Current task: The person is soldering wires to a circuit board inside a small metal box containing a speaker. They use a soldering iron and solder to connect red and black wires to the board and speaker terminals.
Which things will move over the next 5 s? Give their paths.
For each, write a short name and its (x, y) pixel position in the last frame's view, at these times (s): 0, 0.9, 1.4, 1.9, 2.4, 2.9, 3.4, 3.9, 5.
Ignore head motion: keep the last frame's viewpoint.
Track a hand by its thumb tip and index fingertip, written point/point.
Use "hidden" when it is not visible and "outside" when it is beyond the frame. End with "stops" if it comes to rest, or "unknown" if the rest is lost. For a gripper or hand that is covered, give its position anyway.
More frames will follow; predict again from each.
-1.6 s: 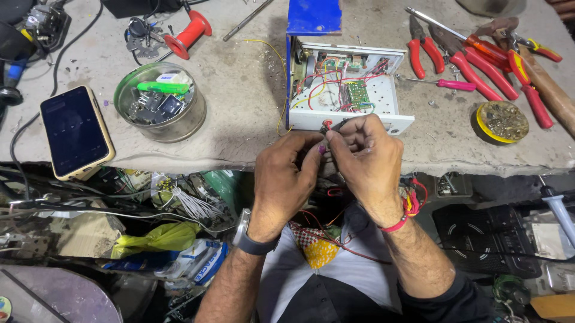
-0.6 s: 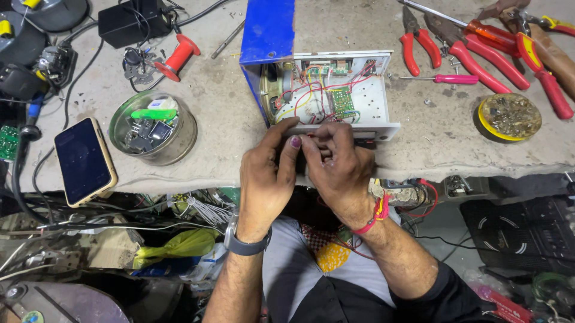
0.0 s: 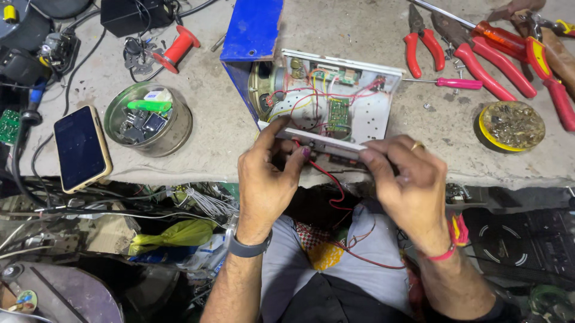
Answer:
open white metal box with blue speaker cover: (310, 97) (325, 99) (316, 80) (314, 68) (321, 67) (328, 68) stops
red and black wire: (323, 172) (315, 171) (294, 166) (264, 132) (267, 132) (272, 127) (258, 119) (253, 170) (259, 142)
left hand: (303, 151)/(288, 118) (302, 153)/(292, 120) (272, 115)/(258, 90) (277, 64)/(281, 27) (285, 73)/(294, 52) (260, 78)/(257, 50) (258, 73)/(246, 35) (297, 94)/(298, 72) (276, 87)/(278, 87)
right hand: (367, 150)/(370, 145) (308, 122)/(314, 108) (306, 124)/(311, 117) (296, 94)/(298, 77) (306, 101)/(302, 68) (314, 88)/(312, 62) (308, 92)/(309, 59) (324, 72)/(331, 51) (285, 120)/(287, 107)

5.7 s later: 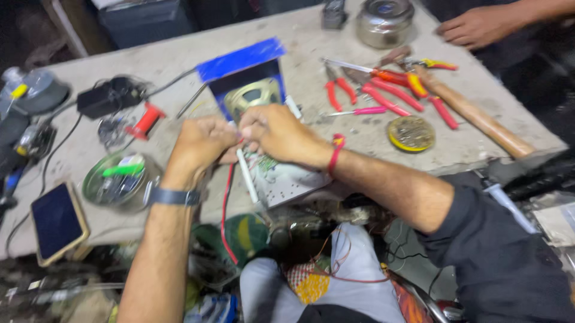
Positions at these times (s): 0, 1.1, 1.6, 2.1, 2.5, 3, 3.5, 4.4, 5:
red and black wire: (230, 179) (228, 160) (230, 149) (250, 143) (228, 162) (238, 141) (240, 141) (241, 141) (231, 155)
left hand: (237, 134)/(237, 133) (216, 150)/(220, 150) (224, 134)/(221, 142) (246, 139)/(246, 136) (247, 140)/(243, 147) (233, 140)/(239, 142) (235, 144)/(236, 140) (239, 139)/(241, 139) (239, 137)/(246, 134)
right hand: (245, 131)/(243, 134) (266, 115)/(267, 119) (264, 117)/(266, 116) (274, 114)/(275, 112) (254, 131)/(254, 133) (255, 146)/(270, 134) (240, 130)/(243, 122) (247, 134)/(245, 129) (256, 137)/(246, 134)

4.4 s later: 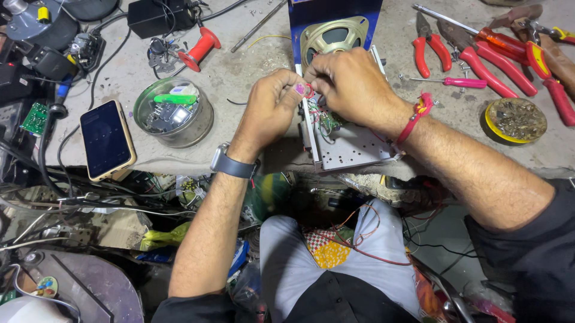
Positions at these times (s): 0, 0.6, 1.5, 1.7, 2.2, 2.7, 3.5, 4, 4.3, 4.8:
open white metal box with blue speaker cover: (340, 83) (340, 83) (340, 83) (340, 83) (340, 83) (340, 83) (344, 89) (367, 89) (365, 89) (362, 90)
red and black wire: (307, 92) (291, 105) (317, 82) (318, 82) (316, 95) (319, 101) (272, 85) (272, 85) (329, 80) (340, 90)
left hand: (304, 88)/(306, 89) (303, 87)/(311, 84) (308, 92)/(307, 91) (312, 95)/(310, 89) (314, 92)/(312, 90) (310, 95)/(309, 95) (273, 127)/(279, 98) (297, 90)/(311, 66) (326, 82)/(343, 72) (333, 91)/(340, 84)
right hand: (314, 84)/(313, 78) (324, 89)/(313, 84) (340, 65)/(359, 52) (339, 84)/(343, 56) (324, 95)/(324, 89) (331, 101)/(332, 97) (381, 53)/(375, 63) (404, 94)/(413, 89) (433, 82)/(461, 67) (348, 102)/(357, 84)

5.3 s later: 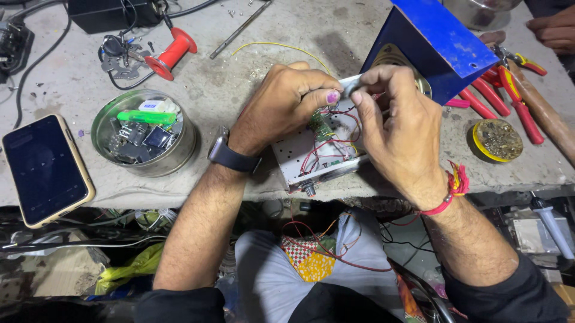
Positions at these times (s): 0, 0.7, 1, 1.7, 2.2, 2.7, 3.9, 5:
red and black wire: (343, 97) (337, 95) (328, 95) (343, 99) (340, 100) (337, 105) (255, 97) (254, 100)
round yellow flux tin: (497, 140) (497, 140) (497, 140) (497, 140) (497, 140) (497, 140) (363, 107) (374, 107)
left hand: (334, 99)/(339, 88) (333, 101)/(337, 92) (331, 91)/(338, 85) (335, 101)/(338, 92) (335, 105)/(338, 96) (334, 106)/(338, 99) (337, 96)/(335, 92) (334, 95)/(334, 90)
right hand: (357, 96)/(370, 82) (341, 91)/(354, 91) (372, 95)/(373, 78) (353, 102)/(350, 98) (348, 91)/(359, 92) (488, 146)/(564, 127) (358, 139)/(378, 81) (367, 140)/(393, 81)

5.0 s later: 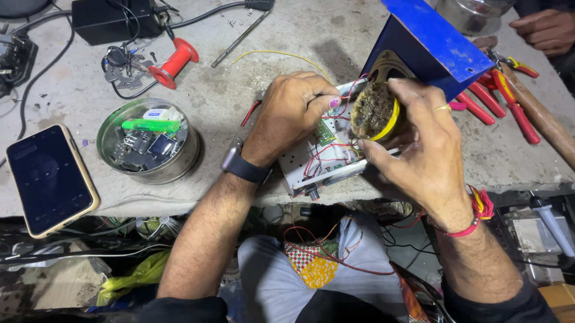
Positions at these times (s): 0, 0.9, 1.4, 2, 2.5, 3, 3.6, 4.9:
red and black wire: (256, 106) (331, 97) (255, 113) (321, 79) (320, 83) (317, 81) (322, 81) (323, 81)
round yellow flux tin: (375, 111) (388, 120) (510, 158) (521, 149) stops
grey-blue soldering iron: (546, 218) (546, 218) hidden hidden (549, 227) outside outside outside
left hand: (335, 100)/(335, 96) (331, 96)/(329, 91) (333, 108)/(324, 110) (330, 105)/(324, 103) (324, 111)/(320, 107) (324, 109)/(317, 108) (315, 111)/(313, 105) (318, 111)/(315, 103)
right hand: (368, 144)/(393, 86) (410, 107)/(406, 92) (551, 150)/(525, 139) (550, 241)/(518, 234) outside/(542, 240) outside outside outside

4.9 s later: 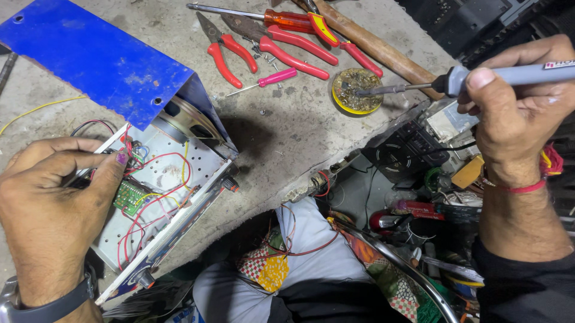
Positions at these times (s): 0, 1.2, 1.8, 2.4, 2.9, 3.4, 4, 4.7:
red and black wire: (94, 124) (95, 124) (94, 124) (94, 124) (82, 124) (73, 126) (24, 206) (26, 205)
grey-blue soldering iron: (467, 81) (459, 63) (451, 38) (467, 31) (361, 92) (240, 162) (211, 151) (200, 159)
left hand: (114, 160)/(103, 154) (110, 167)/(102, 158) (107, 168)/(104, 157) (110, 164)/(103, 161) (121, 151)/(109, 156) (119, 146)/(108, 156) stops
right hand: (485, 73)/(498, 70) (471, 56)/(487, 57) (456, 24)/(457, 47) (488, 10)/(477, 32) unknown

